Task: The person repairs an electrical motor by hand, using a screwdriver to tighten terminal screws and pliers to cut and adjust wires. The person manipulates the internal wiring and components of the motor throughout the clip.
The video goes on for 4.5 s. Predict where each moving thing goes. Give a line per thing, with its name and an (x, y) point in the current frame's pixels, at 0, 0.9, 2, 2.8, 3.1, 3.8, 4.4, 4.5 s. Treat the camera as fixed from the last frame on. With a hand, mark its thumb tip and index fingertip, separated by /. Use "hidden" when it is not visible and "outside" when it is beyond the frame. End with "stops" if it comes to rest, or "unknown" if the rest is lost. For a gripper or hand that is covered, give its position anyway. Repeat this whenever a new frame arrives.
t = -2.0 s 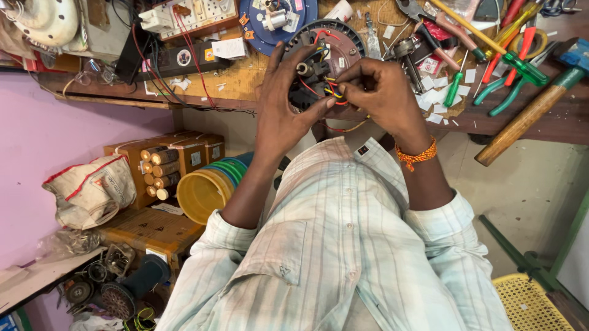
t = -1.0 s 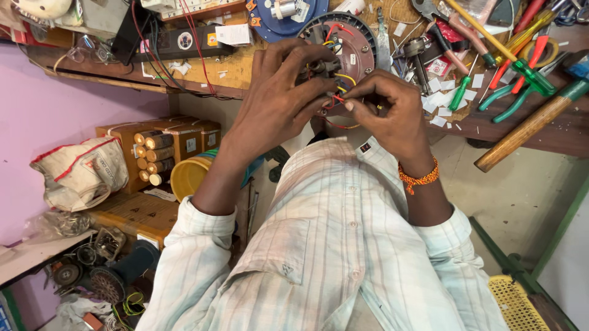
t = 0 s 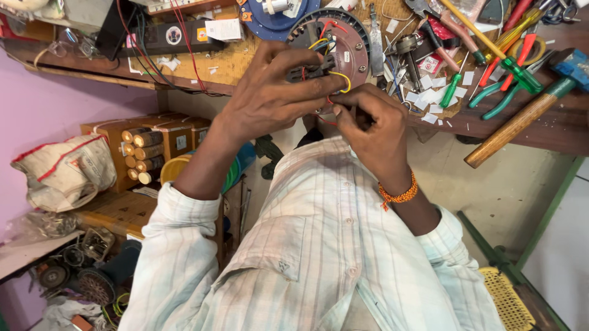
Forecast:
small green-handled screwdriver: (454, 84) (454, 84) (454, 84) (454, 84) (454, 84) (455, 85) (413, 83) (390, 82)
left hand: (322, 98)/(333, 87) (340, 104)/(304, 36) (340, 104)/(320, 51) (317, 82)/(312, 54) (320, 85)/(310, 59) (310, 94)/(312, 56) (300, 82)/(300, 57) (299, 82)/(299, 56)
right hand: (339, 110)/(339, 103) (346, 84)/(347, 85) (348, 81)/(351, 85) (333, 77)/(342, 78) (327, 72)/(340, 72) (447, 84)/(476, 65) (421, 80)/(448, 59) (396, 80)/(423, 56)

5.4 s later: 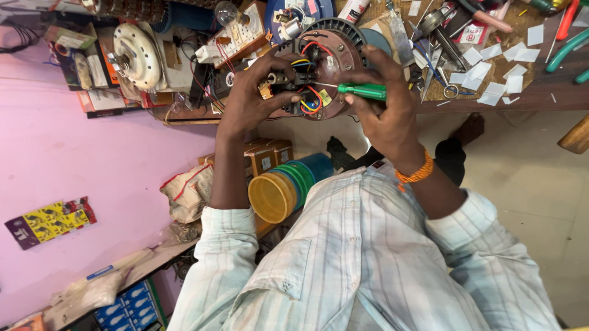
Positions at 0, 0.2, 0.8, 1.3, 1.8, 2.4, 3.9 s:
maroon fan motor with coloured wires: (322, 69) (326, 68) (333, 53) (338, 43) (339, 43) (333, 50) (333, 63)
small green-handled screwdriver: (350, 89) (358, 80) (378, 46) (388, 24) (388, 17) (390, 18) (537, 2)
left hand: (301, 101)/(290, 74) (304, 99)/(294, 73) (314, 72)/(307, 28) (320, 56)/(311, 12) (322, 56)/(314, 12) (317, 63)/(306, 18) (312, 65)/(284, 62)
right hand: (347, 92)/(371, 50) (352, 83)/(382, 44) (362, 52)/(395, 2) (356, 28)/outside (356, 33)/outside (351, 42)/outside outside

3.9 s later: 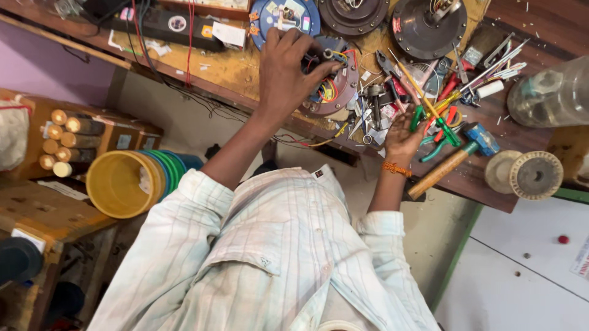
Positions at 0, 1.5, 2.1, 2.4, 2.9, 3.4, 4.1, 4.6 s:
maroon fan motor with coloured wires: (327, 76) (312, 72) stops
small green-handled screwdriver: (417, 113) (400, 68) stops
long red test leads: (190, 51) (197, 110) (236, 161) (225, 195) (196, 207) (153, 174) (218, 146) (237, 159)
left hand: (336, 67)/(316, 50) (228, 139)/(225, 123) (261, 168)/(274, 182) (224, 166)/(236, 175) (145, 143)/(165, 154) (142, 143)/(153, 153) outside (218, 25)/(211, 16)
right hand: (440, 105)/(428, 94) (293, 176)/(294, 172) (281, 188)/(265, 181) (384, 274)/(387, 273) (374, 323)/(377, 315) (348, 300)/(349, 289) (334, 279)/(334, 269) (340, 272)/(345, 266)

